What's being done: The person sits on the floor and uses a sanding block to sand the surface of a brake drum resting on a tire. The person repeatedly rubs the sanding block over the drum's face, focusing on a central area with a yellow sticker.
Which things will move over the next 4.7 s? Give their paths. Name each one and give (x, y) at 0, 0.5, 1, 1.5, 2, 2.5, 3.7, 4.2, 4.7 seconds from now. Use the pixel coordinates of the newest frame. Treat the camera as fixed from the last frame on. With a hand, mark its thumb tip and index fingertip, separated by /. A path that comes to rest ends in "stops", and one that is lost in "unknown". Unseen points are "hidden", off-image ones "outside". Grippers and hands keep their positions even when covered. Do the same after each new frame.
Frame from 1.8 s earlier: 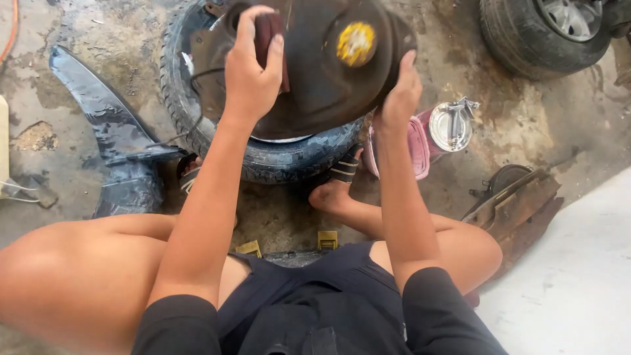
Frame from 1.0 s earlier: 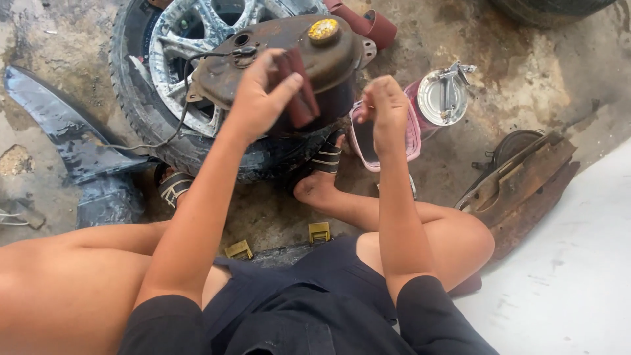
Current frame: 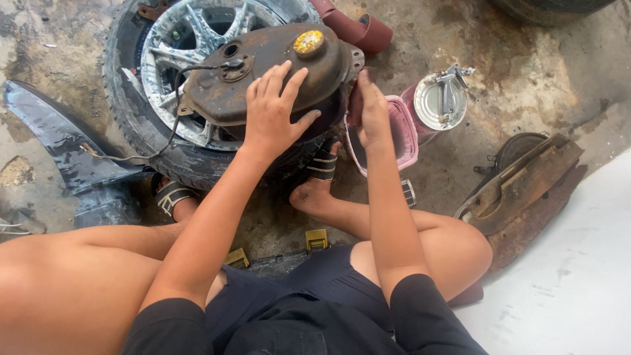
rusty metal tank with yellow cap: (268, 75) (274, 82) (297, 90) (288, 110) (259, 128) (259, 136) (247, 137) (249, 141) (254, 146)
folded maroon sandpaper: (355, 104) (369, 75) (375, 139) (301, 196) (228, 221) (253, 236) (360, 130) (302, 153) (299, 155)
left hand: (316, 110)/(304, 71) (198, 88)/(174, 112) (243, 90)/(231, 106) (261, 87)/(243, 86) (231, 111)/(214, 96) (242, 208)/(196, 179) (214, 173)/(189, 157) (226, 171)/(191, 151) (229, 182)/(192, 158)
right hand: (359, 73)/(353, 80) (351, 58)/(351, 62) (359, 119)/(365, 127) (289, 174)/(288, 188) (212, 197)/(202, 221) (241, 254)/(243, 248) (355, 126)/(357, 123) (305, 162)/(298, 153) (301, 164)/(295, 153)

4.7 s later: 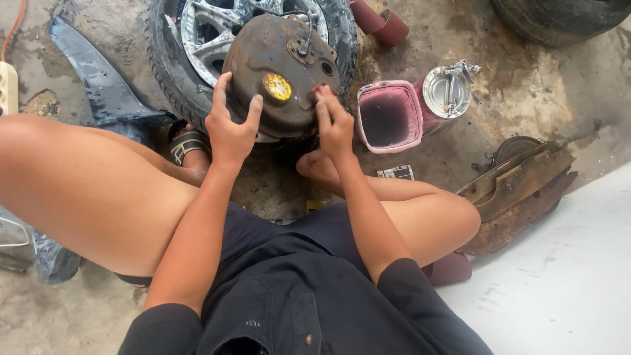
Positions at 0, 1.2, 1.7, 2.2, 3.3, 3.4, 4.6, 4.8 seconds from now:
folded maroon sandpaper: (319, 94) (307, 102) (311, 101) (308, 98) (302, 108) (307, 105) (301, 109) (315, 96)
left hand: (258, 97)/(228, 71) (262, 102)/(230, 75) (257, 96)/(227, 69) (245, 87)/(220, 53) (254, 92)/(224, 64) (251, 89)/(227, 64) (256, 89)/(228, 62) (257, 90)/(229, 63)
right hand: (320, 102)/(315, 92) (300, 117)/(300, 101) (309, 117)/(307, 100) (302, 114)/(304, 95) (296, 131)/(296, 108) (306, 120)/(306, 100) (295, 130)/(298, 108) (308, 110)/(313, 92)

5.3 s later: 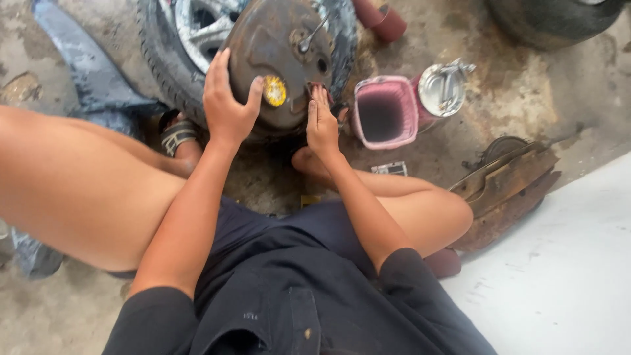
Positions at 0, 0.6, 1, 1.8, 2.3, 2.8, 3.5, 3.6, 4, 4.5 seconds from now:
folded maroon sandpaper: (315, 90) (301, 99) (302, 98) (312, 98) (304, 98) (301, 98) (310, 99) (301, 107) (315, 89) (316, 92)
right hand: (312, 102)/(316, 86) (293, 115)/(300, 95) (293, 117)/(299, 96) (304, 108)/(310, 94) (295, 118)/(299, 97) (294, 118)/(298, 97) (299, 110)/(306, 94) (293, 127)/(297, 105) (306, 99)/(313, 85) (313, 101)/(313, 87)

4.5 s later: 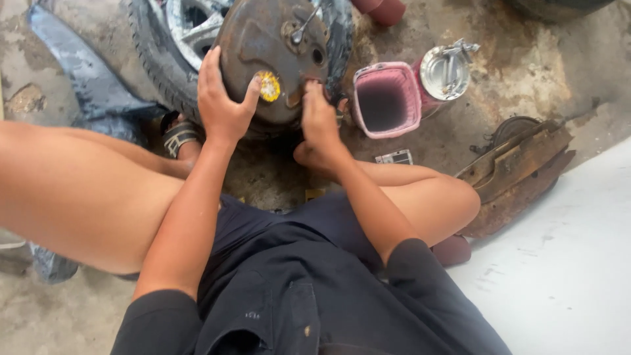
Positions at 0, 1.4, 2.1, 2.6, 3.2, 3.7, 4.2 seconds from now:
folded maroon sandpaper: (312, 86) (305, 84) (296, 87) (294, 89) (304, 80) (296, 87) (293, 95)
right hand: (308, 95)/(308, 80) (279, 111)/(301, 81) (261, 136)/(290, 86) (259, 142)/(287, 88) (276, 120)/(298, 77) (270, 137)/(290, 88) (263, 146)/(286, 94)

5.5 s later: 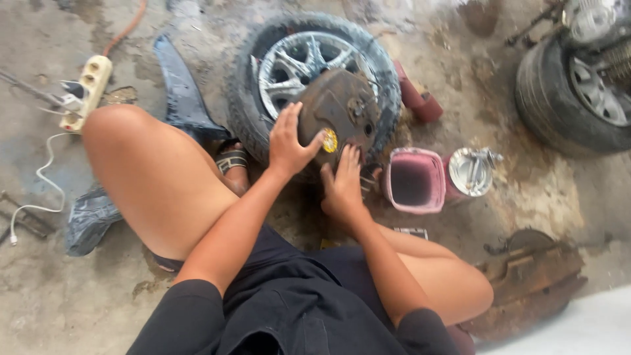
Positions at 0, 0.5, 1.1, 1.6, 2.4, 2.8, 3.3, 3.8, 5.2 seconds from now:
folded maroon sandpaper: (352, 151) (362, 143) (357, 143) (364, 139) (364, 139) (348, 151) (350, 148) (358, 144) (349, 149)
right hand: (324, 168)/(348, 146) (334, 156)/(359, 138) (329, 160)/(353, 140) (339, 155)/(361, 135) (338, 154)/(361, 135) (308, 182)/(340, 149) (306, 179)/(344, 144) (316, 165)/(352, 141) (306, 183)/(342, 147)

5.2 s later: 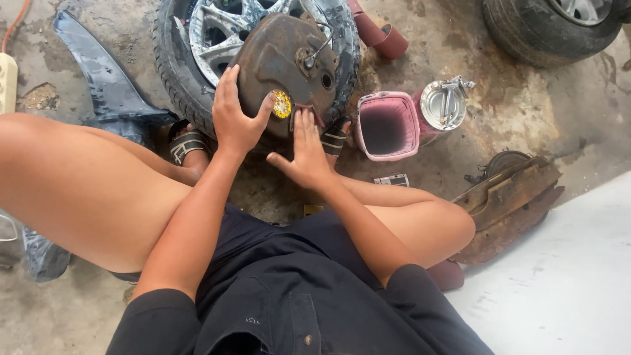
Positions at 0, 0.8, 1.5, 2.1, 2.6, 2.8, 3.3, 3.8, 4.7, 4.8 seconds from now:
folded maroon sandpaper: (305, 112) (306, 102) (352, 106) (311, 100) (313, 99) (300, 109) (313, 101) (309, 101) (287, 83) (287, 84)
left hand: (272, 94)/(236, 64) (303, 125)/(297, 97) (289, 109)/(275, 79) (281, 101)/(270, 82) (282, 100)/(272, 84) (279, 100)/(270, 86) (277, 100)/(271, 80) (288, 119)/(276, 90) (243, 87)/(241, 61) (244, 87)/(241, 60)
right hand: (264, 159)/(298, 111) (328, 124)/(305, 100) (358, 99)/(351, 95) (293, 125)/(309, 96) (287, 129)/(308, 94) (268, 156)/(293, 108) (292, 122)/(309, 96) (296, 119)/(303, 94) (278, 103)/(287, 78) (279, 105)/(287, 80)

